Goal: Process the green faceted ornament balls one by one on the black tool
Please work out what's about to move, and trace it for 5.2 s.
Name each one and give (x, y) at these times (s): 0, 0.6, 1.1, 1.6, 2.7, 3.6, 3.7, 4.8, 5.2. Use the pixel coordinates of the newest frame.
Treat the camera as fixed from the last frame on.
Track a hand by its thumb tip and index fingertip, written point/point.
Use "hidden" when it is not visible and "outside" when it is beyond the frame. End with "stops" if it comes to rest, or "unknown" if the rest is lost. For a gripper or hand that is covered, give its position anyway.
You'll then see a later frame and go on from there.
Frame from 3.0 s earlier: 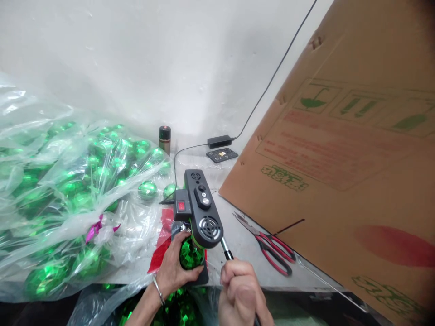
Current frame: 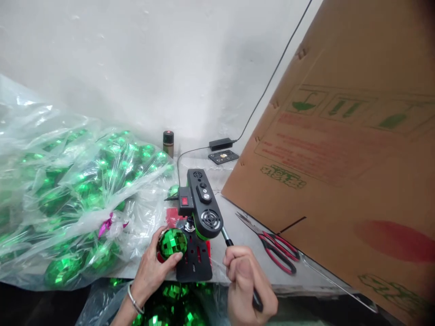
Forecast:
green faceted ornament ball: (173, 244) (190, 247) (192, 249) (196, 252) (196, 250) (196, 248) (196, 250) hidden hidden
green faceted ornament ball: (173, 193) (173, 193) (173, 193) (173, 193) (173, 193) (173, 193) (173, 193) (173, 193) (172, 210)
black-handled drill press lever: (242, 268) (245, 267) (248, 261) (244, 261) (237, 267) (238, 268) (230, 273) (237, 266) (239, 263)
left hand: (177, 250)/(165, 227) (191, 258)/(185, 232) (192, 260)/(189, 233) (201, 264)/(196, 237) (201, 265)/(194, 234) (202, 264)/(194, 233) (202, 263)/(195, 233) (174, 203)/(174, 195) unknown
right hand: (237, 257)/(228, 285) (240, 254)/(229, 282) (245, 243)/(234, 275) (245, 250)/(231, 281) (241, 267)/(225, 288) (243, 266)/(222, 289) (238, 269)/(220, 290) unknown

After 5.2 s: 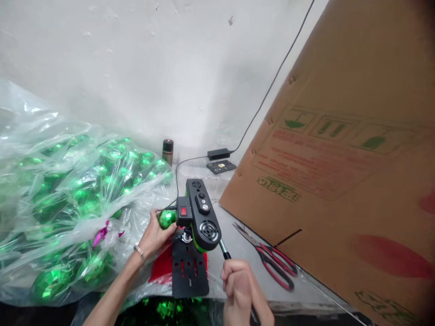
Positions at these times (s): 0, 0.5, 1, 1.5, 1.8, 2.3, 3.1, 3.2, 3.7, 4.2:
green faceted ornament ball: (171, 219) (168, 255) (188, 264) (192, 263) (194, 262) stops
right hand: (239, 270)/(225, 302) (242, 256)/(233, 292) (240, 262)/(228, 291) (240, 262)/(228, 291) (239, 265)/(229, 292) (237, 277)/(224, 301) (240, 281)/(223, 304) (241, 281)/(223, 305) (241, 277)/(223, 306) (236, 280)/(228, 304)

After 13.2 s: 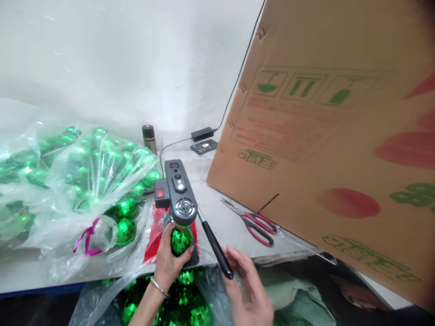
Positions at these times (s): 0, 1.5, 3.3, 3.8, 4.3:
green faceted ornament ball: (126, 209) (126, 209) (126, 209) (126, 209) (138, 218)
right hand: (221, 263)/(223, 244) (216, 257)/(204, 276) unknown

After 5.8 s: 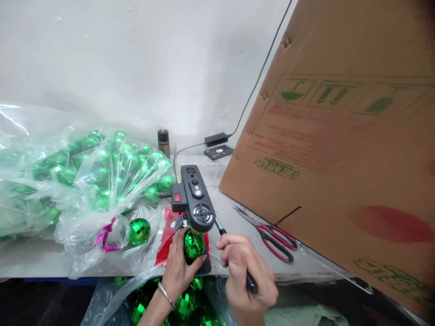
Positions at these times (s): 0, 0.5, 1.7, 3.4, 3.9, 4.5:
green faceted ornament ball: (139, 232) (139, 232) (139, 232) (139, 232) (150, 226) (179, 241)
left hand: (199, 252)/(187, 229) (200, 253)/(186, 230) (200, 253)/(187, 230) (154, 273)/(159, 255) (155, 224)/(146, 214) (178, 237)/(169, 227)
right hand: (231, 246)/(221, 266) (230, 257)/(217, 273) (232, 262)/(218, 277) (230, 249)/(220, 276) (228, 253)/(219, 278) (233, 241)/(223, 269)

